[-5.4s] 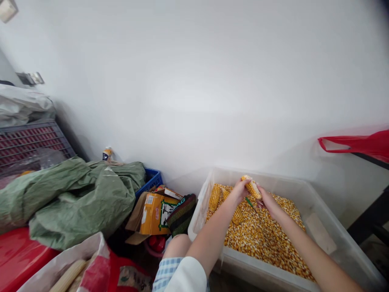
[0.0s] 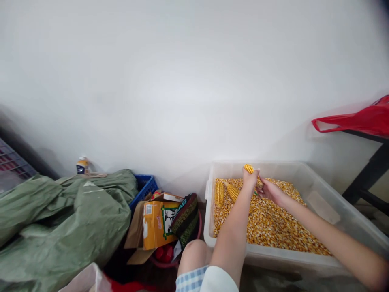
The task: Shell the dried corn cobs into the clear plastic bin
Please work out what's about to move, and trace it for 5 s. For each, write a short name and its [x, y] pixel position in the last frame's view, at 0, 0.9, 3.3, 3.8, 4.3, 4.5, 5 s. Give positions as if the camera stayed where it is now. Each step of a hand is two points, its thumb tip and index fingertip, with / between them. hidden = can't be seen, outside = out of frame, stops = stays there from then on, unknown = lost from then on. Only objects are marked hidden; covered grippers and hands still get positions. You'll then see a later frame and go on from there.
right hand: [258, 179]/[258, 184] [261, 177]/[260, 183] [254, 177]/[251, 183] [257, 174]/[254, 182] [260, 171]/[256, 173] [259, 171]/[254, 174] [260, 173]/[252, 174]

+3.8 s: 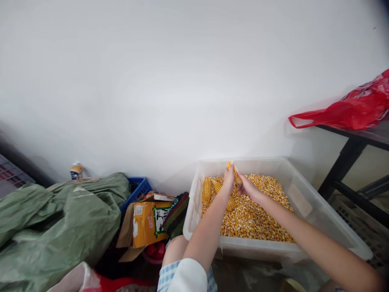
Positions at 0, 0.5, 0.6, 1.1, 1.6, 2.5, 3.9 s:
partly shelled corn cob: [235, 174] [238, 173] [238, 173] [240, 176] [239, 176] [243, 181] [245, 176]
right hand: [237, 173]/[235, 180] [238, 170]/[237, 172] [238, 170]/[235, 172] [240, 172]/[234, 173] [240, 173]/[236, 178] [242, 171]/[235, 175] [248, 166]/[238, 169]

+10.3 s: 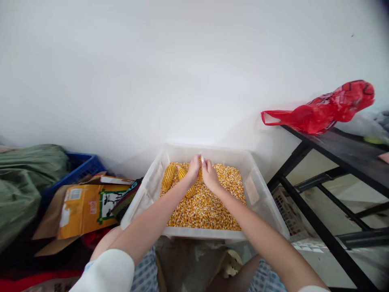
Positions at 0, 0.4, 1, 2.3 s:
right hand: [203, 161]/[201, 165] [208, 159]/[202, 164] [207, 158]/[204, 165] [210, 156]/[204, 166]

